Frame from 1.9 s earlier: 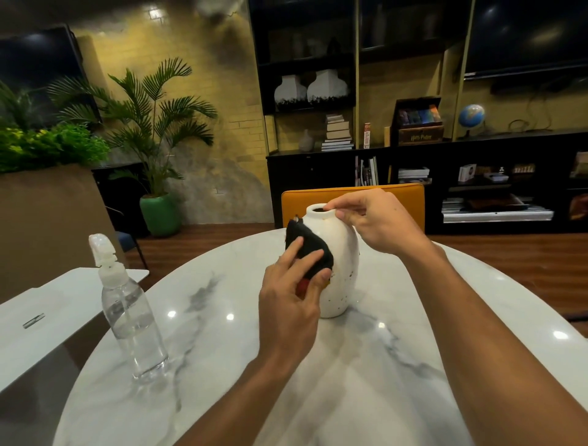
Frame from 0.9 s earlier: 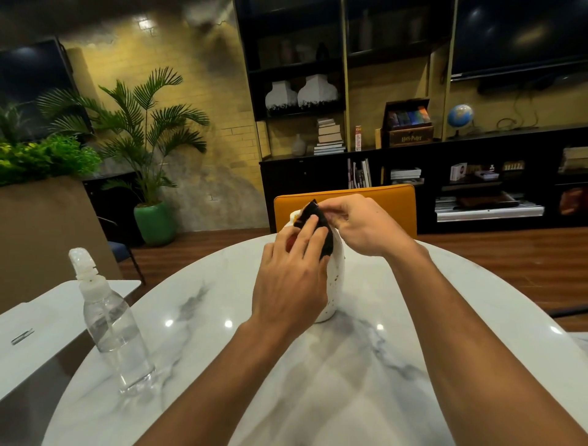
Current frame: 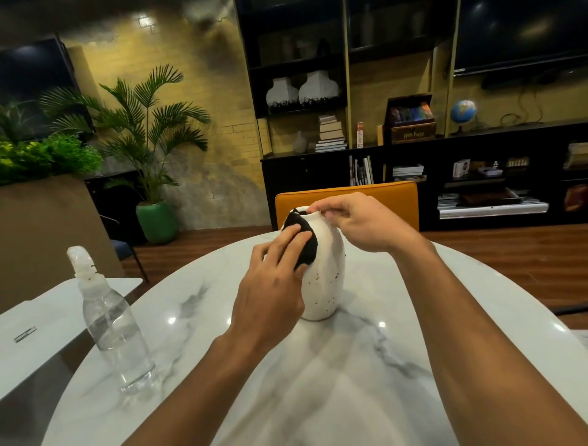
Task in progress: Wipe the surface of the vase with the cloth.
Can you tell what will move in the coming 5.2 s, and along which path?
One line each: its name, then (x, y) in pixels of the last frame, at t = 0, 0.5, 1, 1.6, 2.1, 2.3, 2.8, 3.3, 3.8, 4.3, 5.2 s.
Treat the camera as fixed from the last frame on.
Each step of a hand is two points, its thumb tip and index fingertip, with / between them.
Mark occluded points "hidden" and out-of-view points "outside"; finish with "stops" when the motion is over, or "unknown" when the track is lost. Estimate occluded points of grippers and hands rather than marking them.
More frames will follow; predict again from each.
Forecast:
black multicolored cloth: (300, 237) (283, 268) (294, 277) (309, 306) (316, 314) (320, 301) (325, 304) (329, 308) (314, 257) (332, 298) (309, 297)
left hand: (302, 268)/(303, 231) (287, 288)/(287, 265) (303, 301)/(292, 270) (295, 323)/(302, 312) (306, 333)/(312, 327) (305, 323)/(314, 314) (316, 329)/(319, 322) (322, 331)/(327, 324) (312, 284)/(311, 264) (314, 328)/(328, 314) (303, 317)/(306, 303)
right hand: (324, 214)/(306, 208) (320, 215)/(306, 207) (321, 217)/(305, 209) (321, 217)/(304, 210) (323, 216)/(304, 210) (323, 216)/(304, 209) (315, 214)/(306, 208) (316, 213)/(306, 209) (318, 213)/(305, 210) (317, 212)/(307, 211) (310, 211)/(309, 212)

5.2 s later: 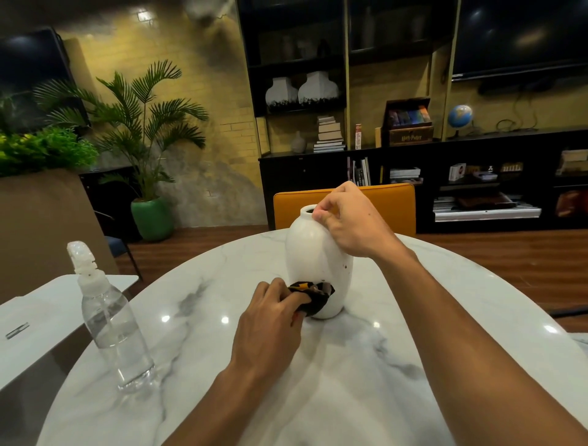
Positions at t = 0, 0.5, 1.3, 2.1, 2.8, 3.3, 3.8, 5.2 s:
black multicolored cloth: (311, 297) (316, 309) (325, 284) (333, 304) (290, 262) (326, 287) (308, 306) (310, 224)
left hand: (305, 317)/(308, 303) (308, 312)/(315, 299) (315, 307)/(319, 297) (322, 326)/(332, 315) (288, 277)/(289, 258) (320, 308)/(325, 299) (296, 319)/(304, 314) (310, 236)/(307, 215)
right hand: (314, 210)/(312, 211) (314, 210)/(309, 205) (329, 221)/(312, 203) (329, 217)/(312, 203) (327, 219)/(308, 204) (333, 219)/(310, 205) (327, 220)/(308, 205) (335, 222)/(316, 200)

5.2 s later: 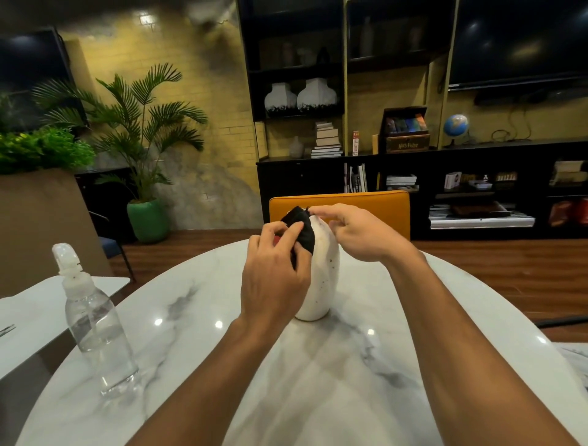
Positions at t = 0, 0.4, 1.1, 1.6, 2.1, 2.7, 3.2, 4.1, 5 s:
black multicolored cloth: (299, 231) (301, 234) (295, 213) (308, 211) (317, 244) (284, 289) (254, 295) (259, 255) (314, 232)
left hand: (298, 243)/(297, 221) (302, 247)/(301, 224) (313, 200)/(310, 201) (306, 229)/(309, 206) (301, 282)/(324, 255) (273, 286)/(278, 268) (245, 269)/(251, 275) (275, 269)/(253, 237) (305, 257)/(313, 230)
right hand: (325, 229)/(306, 207) (323, 229)/(304, 209) (297, 251)/(310, 221) (298, 250)/(314, 220) (320, 271)/(316, 219) (315, 217)/(304, 210) (307, 212)/(308, 215) (305, 216)/(304, 214) (339, 182)/(304, 213)

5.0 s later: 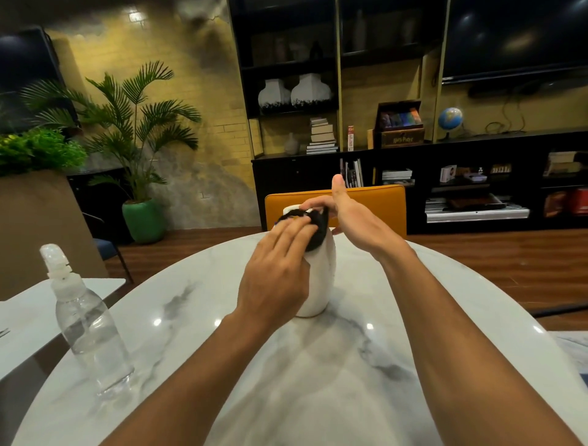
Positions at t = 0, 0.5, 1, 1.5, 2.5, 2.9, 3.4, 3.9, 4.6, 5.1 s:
white speckled vase: (316, 264) (302, 254) (305, 261) (303, 257) (303, 259) (302, 260) (303, 259) stops
black multicolored cloth: (308, 227) (321, 274) (312, 258) (307, 272) (313, 312) (317, 311) (292, 279) (298, 281) (285, 258) (309, 300)
left hand: (300, 252)/(307, 225) (295, 298)/(327, 277) (291, 284)/(312, 257) (287, 297)/(292, 272) (298, 323)/(310, 311) (297, 322)/(311, 311) (276, 298)/(281, 276) (281, 302)/(286, 281) (281, 276)/(283, 241) (306, 323)/(333, 309)
right hand: (332, 176)/(297, 208) (330, 177)/(298, 209) (328, 177)/(298, 210) (324, 181)/(298, 211) (318, 186)/(298, 213) (317, 187)/(298, 212) (315, 191)/(297, 213) (317, 197)/(301, 208) (313, 211)/(305, 205) (310, 210)/(305, 206)

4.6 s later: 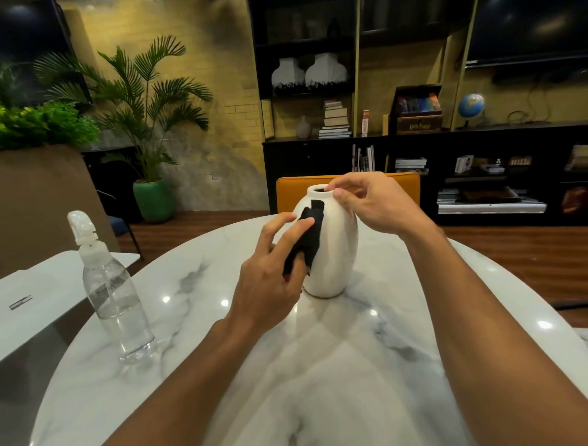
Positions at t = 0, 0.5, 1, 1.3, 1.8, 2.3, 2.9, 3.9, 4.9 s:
black multicolored cloth: (306, 236) (326, 280) (339, 292) (339, 282) (331, 297) (329, 297) (308, 290) (262, 255) (261, 246)
left hand: (301, 255)/(304, 219) (323, 302)/(349, 290) (320, 317)/(341, 304) (326, 317)/(343, 297) (318, 300)/(339, 290) (312, 303)/(329, 299) (304, 293)/(317, 272) (250, 239)/(259, 236) (261, 237)/(256, 227)
right hand: (334, 191)/(326, 185) (331, 190)/(325, 186) (331, 190)/(326, 186) (331, 191)/(321, 186) (330, 191)/(320, 190) (327, 191)/(321, 189) (326, 190)/(322, 189) (326, 192)/(315, 189) (323, 192)/(314, 190)

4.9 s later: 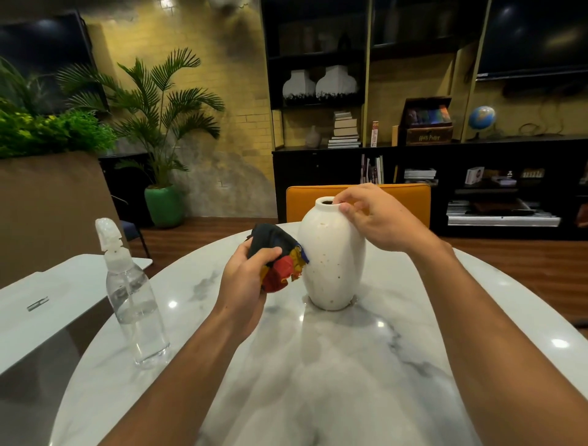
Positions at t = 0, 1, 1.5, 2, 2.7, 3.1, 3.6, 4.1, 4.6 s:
black multicolored cloth: (277, 256) (321, 224) (322, 222) (327, 229) (331, 267) (309, 246) (337, 312) (357, 302) (290, 182)
left hand: (278, 247)/(272, 236) (314, 250)/(320, 222) (314, 242)/(322, 216) (323, 246)/(326, 221) (321, 288)/(334, 271) (312, 262)/(302, 222) (323, 320)/(328, 314) (349, 323)/(353, 305) (301, 185)/(291, 171)
right hand: (338, 204)/(330, 202) (341, 197)/(328, 200) (341, 202)/(329, 199) (344, 204)/(330, 199) (366, 174)/(330, 202) (362, 175)/(328, 203) (360, 175)/(327, 201) (362, 174)/(328, 201) (371, 169)/(345, 178)

